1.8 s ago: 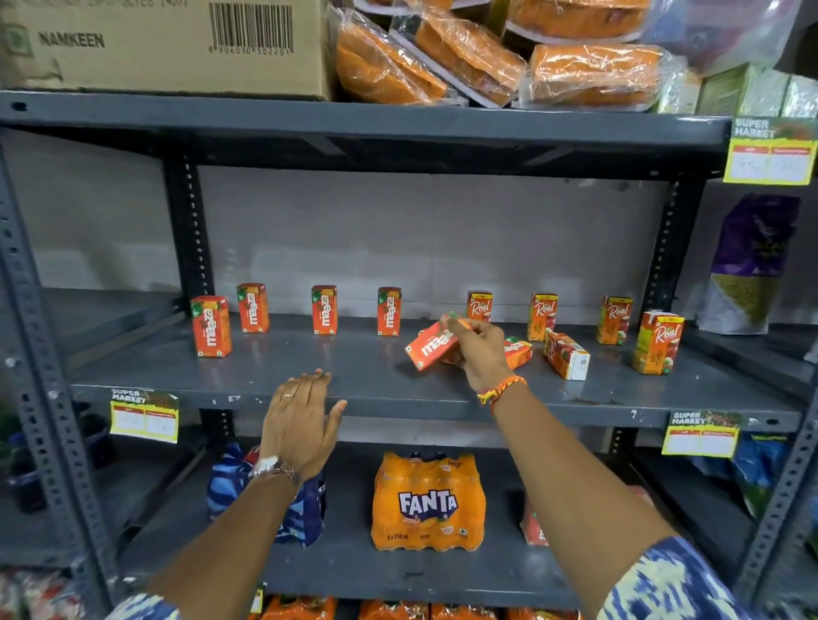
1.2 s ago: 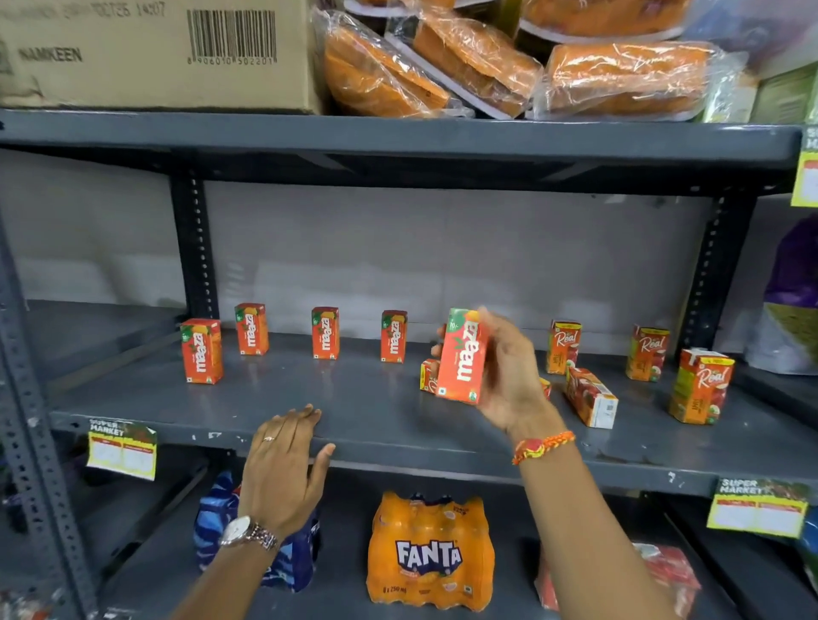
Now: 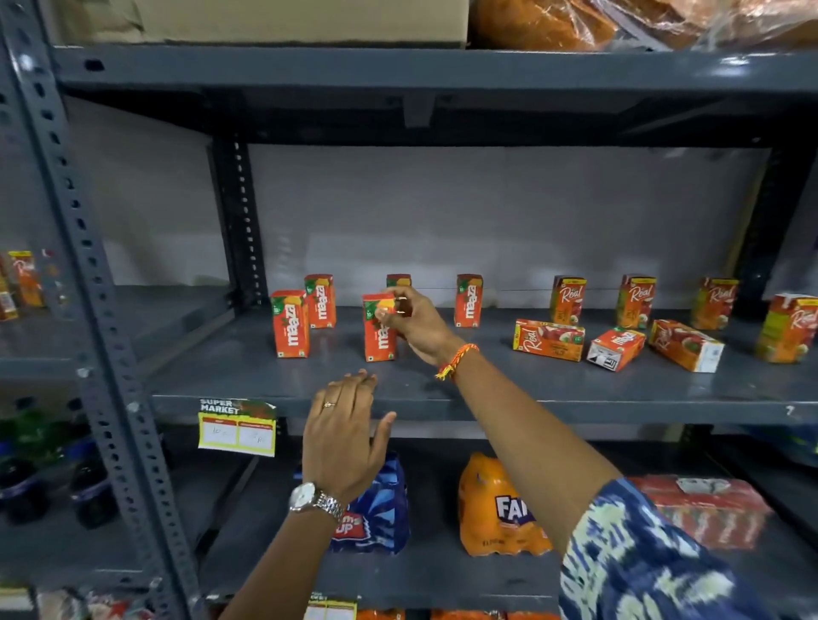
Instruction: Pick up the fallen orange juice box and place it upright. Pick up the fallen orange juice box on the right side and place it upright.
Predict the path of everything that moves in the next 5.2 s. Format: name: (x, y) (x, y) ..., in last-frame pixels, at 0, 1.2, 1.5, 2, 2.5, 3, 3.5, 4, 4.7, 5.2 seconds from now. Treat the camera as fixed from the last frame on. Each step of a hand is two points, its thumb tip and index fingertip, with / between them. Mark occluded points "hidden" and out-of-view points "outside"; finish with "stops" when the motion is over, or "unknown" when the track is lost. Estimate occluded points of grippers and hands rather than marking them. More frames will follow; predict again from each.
orange Real juice box: (548, 340) (538, 326) (601, 312) (731, 306) (720, 320) stops
orange Maaza juice box: (616, 348) (616, 348) (616, 348) (616, 348) (616, 348) (600, 350) (610, 338) (647, 313) (503, 305) (467, 327)
left hand: (387, 411)/(370, 384) (457, 410)/(442, 386) (466, 405)/(442, 387) (538, 410)/(513, 387) (538, 403)/(513, 385) (538, 401)/(516, 384) (536, 402)/(517, 384) (536, 402)/(519, 383) (481, 403)/(460, 384) (485, 407)/(461, 382)
right hand: (377, 318)/(384, 298) (547, 329)/(541, 323) (612, 314)/(609, 309) (739, 312)/(744, 303) (737, 323)/(744, 315) (601, 328)/(629, 334) (606, 320)/(595, 319) (696, 261)/(621, 281) (499, 289)/(497, 284) (463, 319)/(462, 302)

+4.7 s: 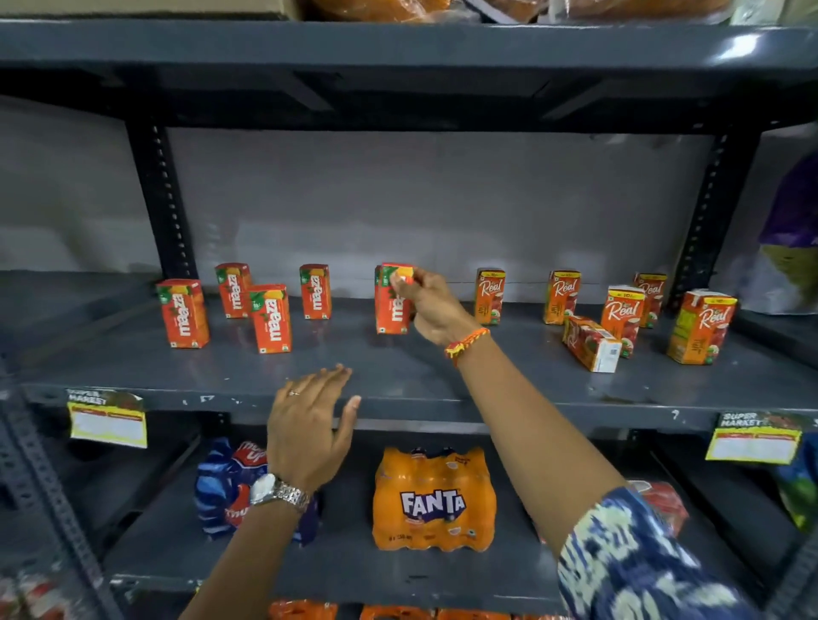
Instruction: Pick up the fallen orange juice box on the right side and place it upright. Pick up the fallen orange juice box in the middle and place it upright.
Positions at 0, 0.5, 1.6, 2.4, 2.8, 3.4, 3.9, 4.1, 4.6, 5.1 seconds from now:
orange Real juice box: (622, 320) (622, 320) (622, 320) (622, 320) (622, 320) (622, 320) (622, 320) (622, 320) (607, 314) (596, 320)
orange Maaza juice box: (394, 298) (360, 320) stops
orange Real juice box: (592, 344) (592, 344) (547, 339) (514, 303) (502, 318) stops
left hand: (352, 399)/(344, 379) (354, 403)/(344, 377) (356, 401)/(343, 378) (357, 401)/(344, 380) (358, 400)/(343, 379) (409, 417)/(403, 386) (408, 419)/(401, 385) (409, 418)/(401, 385) (471, 412)/(449, 385) (468, 411)/(449, 385)
right hand: (389, 281)/(388, 275) (352, 311)/(359, 294) (551, 327)/(563, 340) (513, 332)/(515, 320) (499, 343)/(505, 339) (497, 340)/(505, 322) (502, 344)/(506, 332) (545, 324)/(581, 303) (584, 337)/(609, 327) (577, 341)/(601, 335)

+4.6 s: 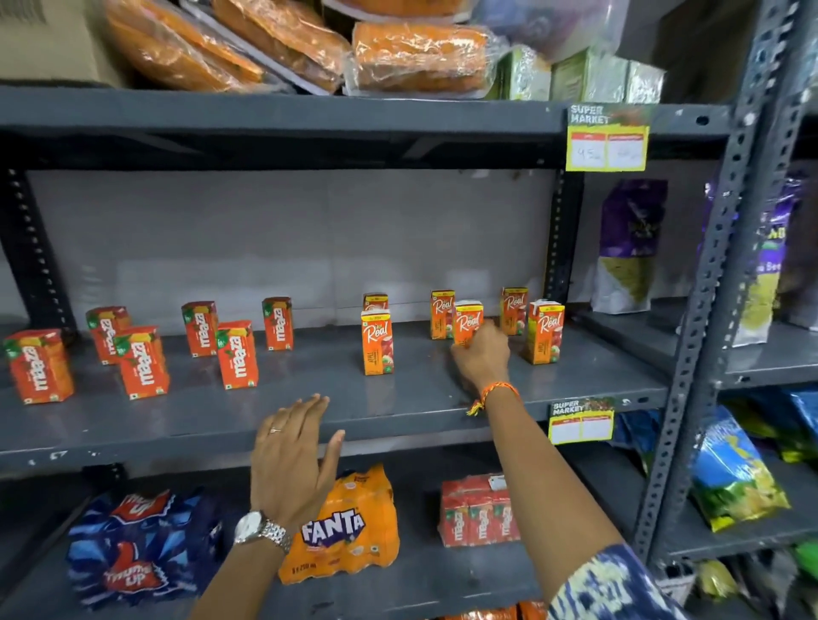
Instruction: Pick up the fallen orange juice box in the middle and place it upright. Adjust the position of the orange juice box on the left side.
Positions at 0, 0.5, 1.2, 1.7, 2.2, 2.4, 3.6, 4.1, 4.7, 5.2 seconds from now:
orange Maaza juice box: (142, 362) (142, 362) (142, 362) (142, 362) (142, 362) (142, 362) (142, 362) (144, 362) (162, 357) (161, 358)
orange Maaza juice box: (236, 354) (236, 354) (236, 354) (236, 354) (236, 354) (236, 354) (260, 351) stops
left hand: (335, 432)/(322, 408) (332, 432)/(320, 409) (335, 431)/(320, 409) (334, 431)/(320, 408) (315, 443)/(321, 405) (315, 453)/(323, 407) (260, 368)/(259, 346) (145, 391)/(146, 362) (158, 384)/(164, 366) (65, 370)/outside
right hand: (450, 350)/(471, 339) (439, 355)/(462, 347) (526, 337)/(582, 325) (510, 355)/(539, 343) (400, 385)/(411, 349) (365, 417)/(368, 393) (368, 416)/(374, 396) stops

